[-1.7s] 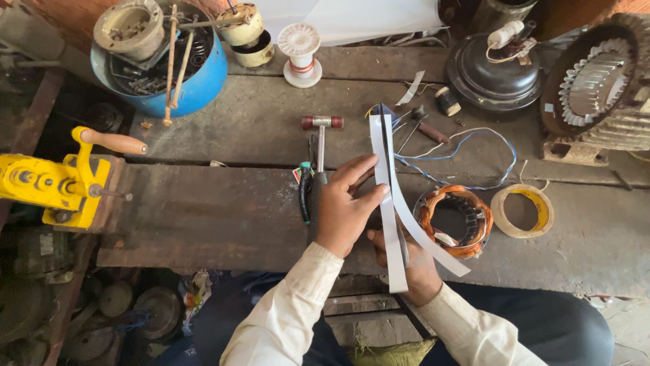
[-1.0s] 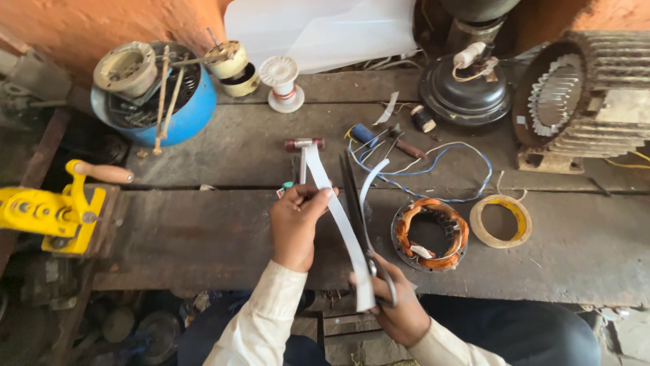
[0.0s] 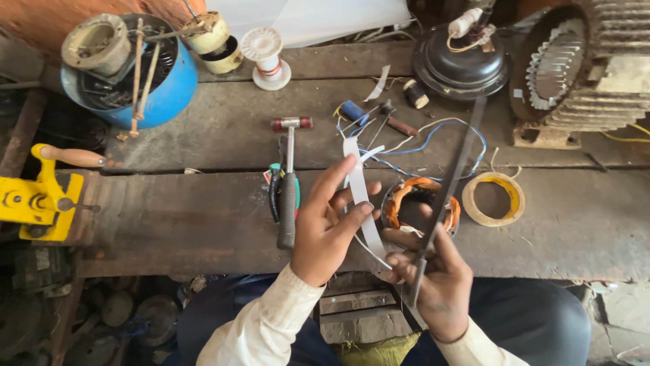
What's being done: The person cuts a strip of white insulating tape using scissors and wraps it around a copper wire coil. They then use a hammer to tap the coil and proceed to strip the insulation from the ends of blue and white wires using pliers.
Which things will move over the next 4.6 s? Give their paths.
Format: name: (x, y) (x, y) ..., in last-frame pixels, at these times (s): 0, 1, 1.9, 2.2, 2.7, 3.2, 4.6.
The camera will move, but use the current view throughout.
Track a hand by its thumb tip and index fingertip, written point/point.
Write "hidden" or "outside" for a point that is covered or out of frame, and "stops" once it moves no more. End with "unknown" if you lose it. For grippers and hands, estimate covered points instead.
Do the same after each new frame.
large metal scissors: (439, 211) (388, 226) (377, 232) (382, 224) (383, 224) (393, 219) (388, 224)
long wide white insulating strip: (361, 198) (332, 130) (338, 124) (351, 132) (355, 136) (372, 150) (368, 159)
left hand: (367, 209)/(352, 160) (340, 151)/(335, 130) (348, 173)/(343, 126) (360, 185)/(354, 140) (362, 190)/(358, 143) (377, 211)/(377, 164) (373, 188)/(365, 146)
right hand: (402, 260)/(427, 208) (402, 267)/(370, 244) (364, 280)/(361, 249) (370, 273)/(365, 240) (372, 274)/(367, 239) (378, 266)/(374, 233) (369, 271)/(366, 235)

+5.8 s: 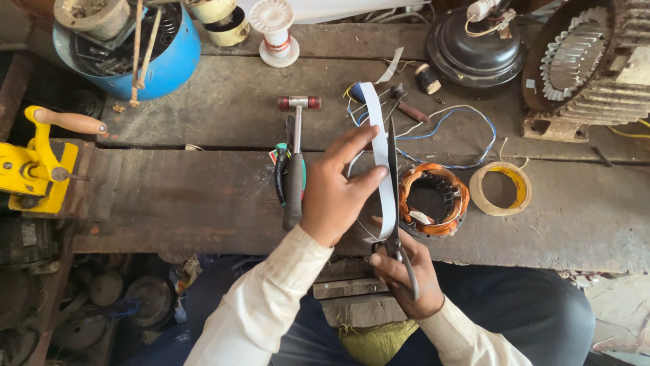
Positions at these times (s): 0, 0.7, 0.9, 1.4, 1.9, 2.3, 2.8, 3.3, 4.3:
large metal scissors: (394, 211) (402, 205) (399, 207) (400, 205) (400, 206) (410, 204) (406, 204) (411, 205) (545, 182)
long wide white insulating strip: (382, 163) (390, 173) (390, 188) (391, 203) (391, 203) (401, 214) (397, 216) (378, 199) (396, 166)
left hand: (382, 172)/(375, 127) (391, 180)/(383, 145) (382, 173)/(380, 150) (387, 184)/(381, 138) (388, 184)/(381, 137) (397, 200)/(394, 156) (394, 200)/(392, 155) (378, 180)/(373, 141) (376, 164)/(379, 154)
right hand: (374, 261)/(371, 223) (386, 250)/(379, 231) (389, 255)/(373, 222) (385, 252)/(377, 231) (380, 253)/(373, 226) (390, 249)/(387, 233) (386, 250)/(385, 239) (399, 254)/(391, 223) (561, 195)/(589, 173)

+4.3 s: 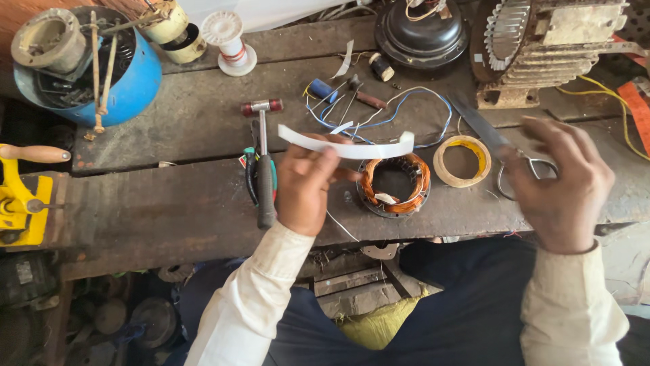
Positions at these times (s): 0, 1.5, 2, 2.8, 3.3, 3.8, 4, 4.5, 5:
long wide white insulating strip: (347, 151) (427, 188) (401, 199) (400, 198) (390, 199) (406, 185) (483, 127) (483, 123) (465, 133)
copper wire coil stator: (393, 183) (393, 183) (392, 184) (380, 186) stops
short white insulating strip: hidden hidden hidden hidden hidden (392, 213) (457, 175) (437, 139) (432, 138)
left hand: (328, 152)/(331, 143) (355, 201)/(351, 165) (372, 221)/(376, 193) (363, 213)/(368, 197) (359, 205)/(369, 168) (356, 215)/(363, 190) (359, 219)/(367, 186) (402, 230)/(391, 181) (398, 205)/(391, 193)
right hand: (505, 155)/(526, 130) (427, 221)/(404, 177) (417, 226)/(407, 198) (401, 221)/(389, 207) (398, 214)/(390, 199) (408, 205)/(400, 193) (460, 171)/(456, 166) (466, 129)/(472, 117) (456, 144)/(456, 141)

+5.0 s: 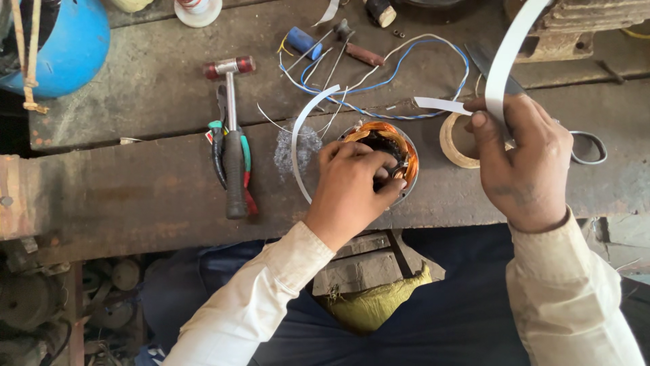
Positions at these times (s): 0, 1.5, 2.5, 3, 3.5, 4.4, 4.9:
long wide white insulating strip: (495, 97) (400, 187) (468, 165) (475, 162) (450, 161) (418, 155) (417, 146)
left hand: (400, 185)/(392, 169) (355, 190)/(361, 182) (368, 203)/(375, 190) (372, 199)/(376, 196) stops
right hand: (480, 113)/(480, 107) (421, 191)/(401, 176) (448, 196)/(454, 187) (447, 174)/(435, 193) (432, 185)/(450, 168) (424, 164)/(445, 158) (420, 155)/(435, 149)

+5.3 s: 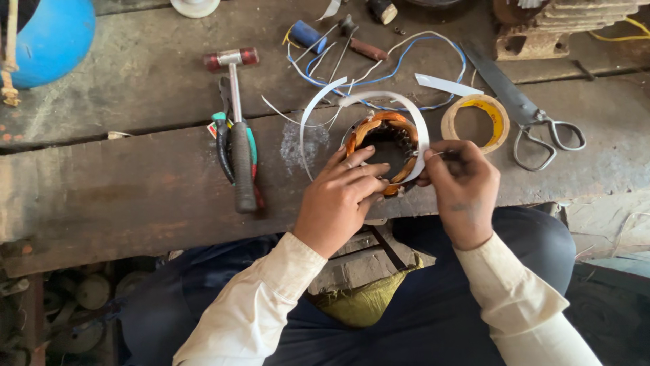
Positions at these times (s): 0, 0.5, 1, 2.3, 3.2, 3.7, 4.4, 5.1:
left hand: (377, 193)/(380, 190) (378, 194)/(382, 191) (382, 198)/(382, 192) (400, 147)/(408, 126) (401, 151)/(411, 127) (402, 150)/(409, 119) (395, 153)/(401, 136) (394, 143)/(400, 120)
right hand: (429, 153)/(431, 151) (429, 150)/(432, 147) (426, 149)/(428, 146) (430, 155)/(431, 147) (430, 155)/(433, 144) (428, 156)/(432, 142) (429, 156)/(430, 152) (417, 148)/(425, 141)

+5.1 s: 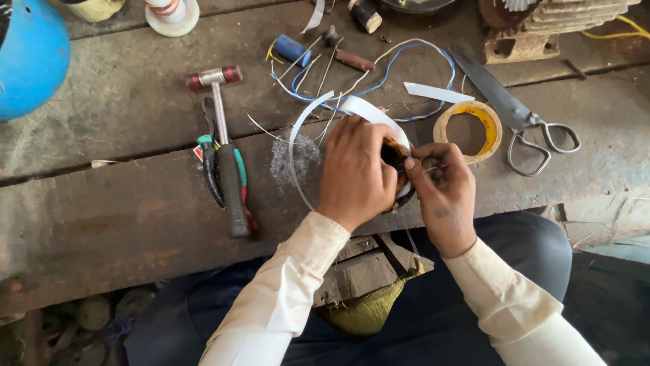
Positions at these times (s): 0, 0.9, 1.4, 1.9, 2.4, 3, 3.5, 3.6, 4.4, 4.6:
long wide white insulating strip: (404, 147) (413, 143) (420, 139) (427, 150) (420, 140) (429, 136) stops
left hand: (383, 159)/(388, 137) (361, 133)/(336, 133) (356, 139)/(348, 128) (361, 144)/(352, 143) (331, 137)/(321, 117) (352, 154)/(342, 146) (358, 160)/(341, 151) (359, 160)/(342, 153) (357, 169)/(343, 150) (346, 171)/(339, 150)
right hand: (408, 162)/(416, 154) (410, 154)/(418, 143) (412, 140)/(415, 134) (421, 139)/(426, 120) (415, 138)/(410, 121) (421, 134)/(424, 127) (422, 139)/(424, 130) stops

